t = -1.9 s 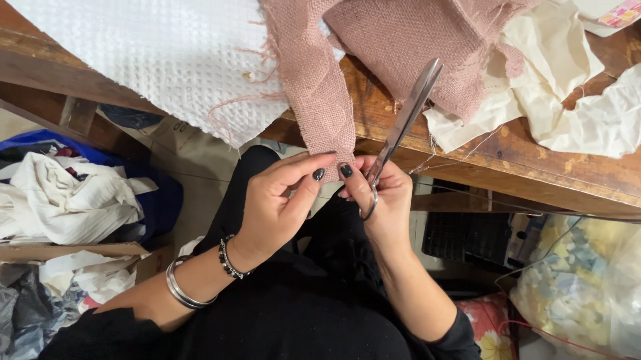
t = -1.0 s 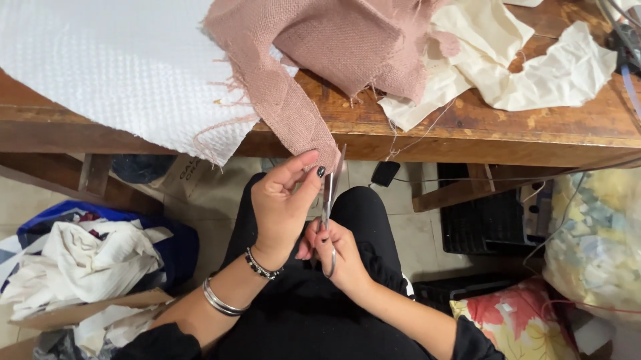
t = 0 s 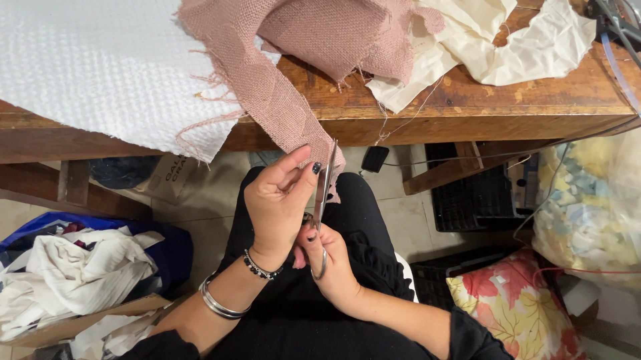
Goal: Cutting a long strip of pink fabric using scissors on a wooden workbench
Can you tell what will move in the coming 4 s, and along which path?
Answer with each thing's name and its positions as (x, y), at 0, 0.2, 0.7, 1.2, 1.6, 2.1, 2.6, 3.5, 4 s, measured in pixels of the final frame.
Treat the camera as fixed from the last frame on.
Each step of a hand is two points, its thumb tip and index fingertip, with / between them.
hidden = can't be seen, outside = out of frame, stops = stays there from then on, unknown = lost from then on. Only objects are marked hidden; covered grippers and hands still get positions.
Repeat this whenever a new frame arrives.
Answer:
metal scissors: (322, 200) (322, 202) (324, 206) (323, 195) (326, 201) (329, 206) (322, 193) (329, 194) (341, 192)
pink burlap fabric: (295, 50) (295, 49) (293, 52) (294, 52) (296, 56) (294, 53) (283, 30) (264, 32) (253, 31)
left hand: (312, 169)/(308, 151) (314, 168)/(307, 150) (313, 164)/(307, 157) (304, 170)/(297, 159) (297, 172)/(291, 160) (285, 177)/(284, 163) (278, 184)/(279, 169) (263, 188)/(266, 170) (253, 191)/(258, 174)
right hand: (308, 229)/(300, 259) (308, 232)/(304, 263) (309, 236)/(312, 260) (314, 229)/(317, 242) (314, 232)/(322, 246) (319, 237)/(332, 251) (326, 226)/(345, 238) (333, 223)/(355, 237) (350, 228)/(372, 231)

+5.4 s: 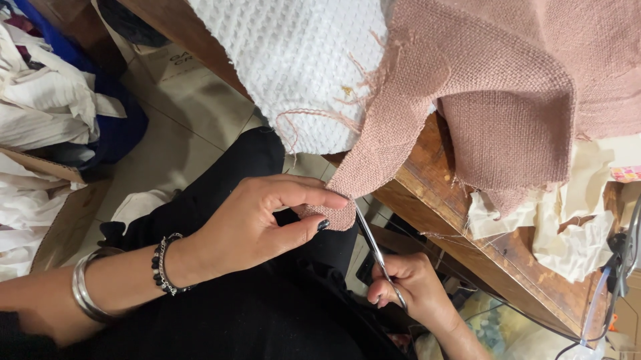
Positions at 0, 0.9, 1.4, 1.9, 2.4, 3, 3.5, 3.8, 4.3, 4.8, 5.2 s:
metal scissors: (374, 248) (373, 255) (368, 264) (384, 267) (383, 266) (371, 261) (373, 256) (368, 263) (360, 266) (366, 266) (373, 249)
pink burlap fabric: (486, 92) (526, 116) (493, 128) (524, 131) (536, 136) (518, 132) (498, 120) (496, 126) (493, 134) (510, 121) (518, 101)
left hand: (321, 223)/(345, 205) (361, 216)/(382, 209) (388, 225)/(403, 212) (408, 264)/(429, 228) (411, 296)/(431, 238) (403, 278)/(422, 229) (377, 242)/(398, 222) (364, 240)/(392, 226) (347, 238)/(376, 230) (351, 229)/(376, 212) (342, 226)/(366, 205)
right hand: (361, 288)/(379, 298) (363, 289)/(373, 298) (353, 295)/(350, 307) (374, 294)/(341, 299) (366, 294)/(330, 301) (350, 282)/(328, 300) (358, 287)/(335, 292) (351, 287)/(335, 296) (339, 296)/(333, 311) (356, 309)/(347, 320) (368, 292)/(364, 305)

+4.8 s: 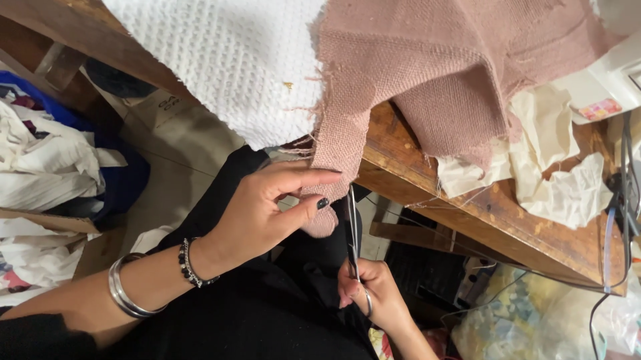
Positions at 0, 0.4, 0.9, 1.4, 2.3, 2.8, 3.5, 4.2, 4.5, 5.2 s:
metal scissors: (353, 241) (353, 223) (356, 223) (357, 218) (354, 217) (362, 229) (354, 237) (356, 235) (354, 238) (346, 238)
pink burlap fabric: (426, 75) (427, 57) (410, 52) (402, 45) (403, 47) (442, 61) (430, 87) (429, 85) (428, 90) (422, 89)
left hand: (319, 201)/(338, 182) (310, 200)/(328, 177) (299, 191)/(314, 175) (293, 197)/(312, 181) (293, 194)/(312, 181) (333, 169)/(356, 161) (363, 192)/(370, 175) (361, 193)/(370, 174) (364, 195)/(372, 176) (358, 195)/(364, 176)
right hand: (347, 279)/(347, 296) (352, 259)/(358, 277) (352, 262)/(368, 277) (356, 251)/(372, 263) (351, 254)/(370, 258) (364, 269)/(381, 278) (351, 268)/(348, 282) (354, 259)/(328, 275) (346, 257)/(322, 282) (330, 262)/(314, 290)

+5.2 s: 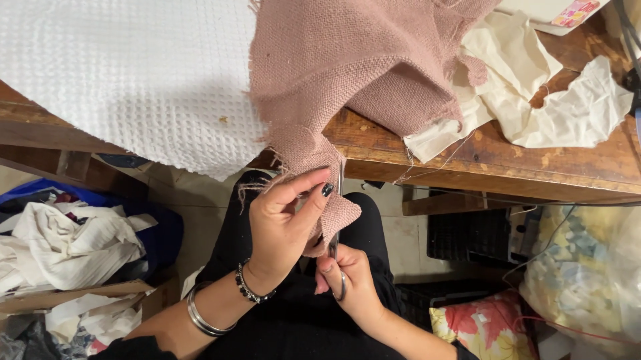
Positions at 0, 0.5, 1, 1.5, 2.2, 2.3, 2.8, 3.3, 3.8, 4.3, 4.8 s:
metal scissors: (335, 232) (334, 223) (336, 227) (333, 239) (335, 230) (338, 230) (348, 233) (350, 229) (348, 224) (347, 224) (387, 202)
pink burlap fabric: (346, 75) (341, 72) (346, 74) (339, 73) (318, 74) (314, 73) (316, 82) (306, 90) (314, 91) (313, 87) (328, 90)
left hand: (324, 191)/(324, 172) (310, 200)/(320, 171) (307, 203)/(320, 177) (284, 216)/(305, 192) (264, 224)/(289, 204) (261, 224)/(287, 206) (264, 235)/(287, 213) (251, 238)/(283, 219) (255, 239)/(284, 224) (249, 238)/(280, 224) (270, 242)/(288, 226)
right hand: (322, 259)/(322, 288) (327, 258)/(322, 275) (327, 260)/(329, 283) (326, 273)/(336, 291) (333, 269)/(348, 277) (332, 266)/(351, 276) (349, 275)/(370, 280) (351, 270)/(380, 263) (353, 264)/(382, 251) (351, 261)/(376, 260) (348, 259)/(338, 199)

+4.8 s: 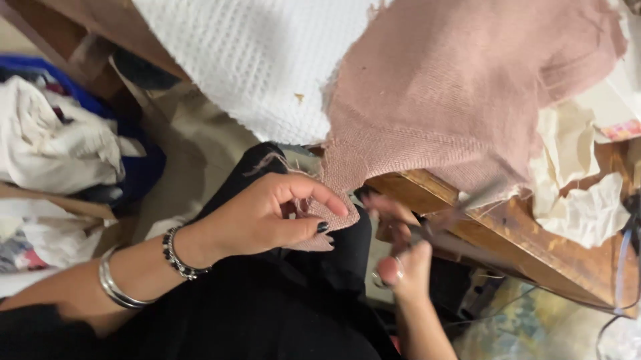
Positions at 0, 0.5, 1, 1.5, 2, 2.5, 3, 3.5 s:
metal scissors: (436, 228) (425, 212) (429, 205) (448, 254) (373, 263) (384, 256) (371, 259) (372, 258)
pink burlap fabric: (446, 105) (452, 114) (449, 117) (450, 126) (447, 133) (450, 134) (448, 129) (445, 129)
left hand: (320, 223)/(343, 214) (333, 234)/(346, 228) (357, 200)/(371, 194) (374, 212)/(385, 193) (390, 218)/(391, 194) (398, 228)/(396, 198) (394, 218)/(391, 189) (394, 221)/(392, 190)
right hand: (388, 267)/(377, 206) (348, 210)/(372, 201) (357, 200)/(377, 196) (401, 265)/(394, 248) (358, 312)/(345, 297) (367, 303)/(354, 286) (361, 308)/(347, 292) (367, 308)/(351, 290)

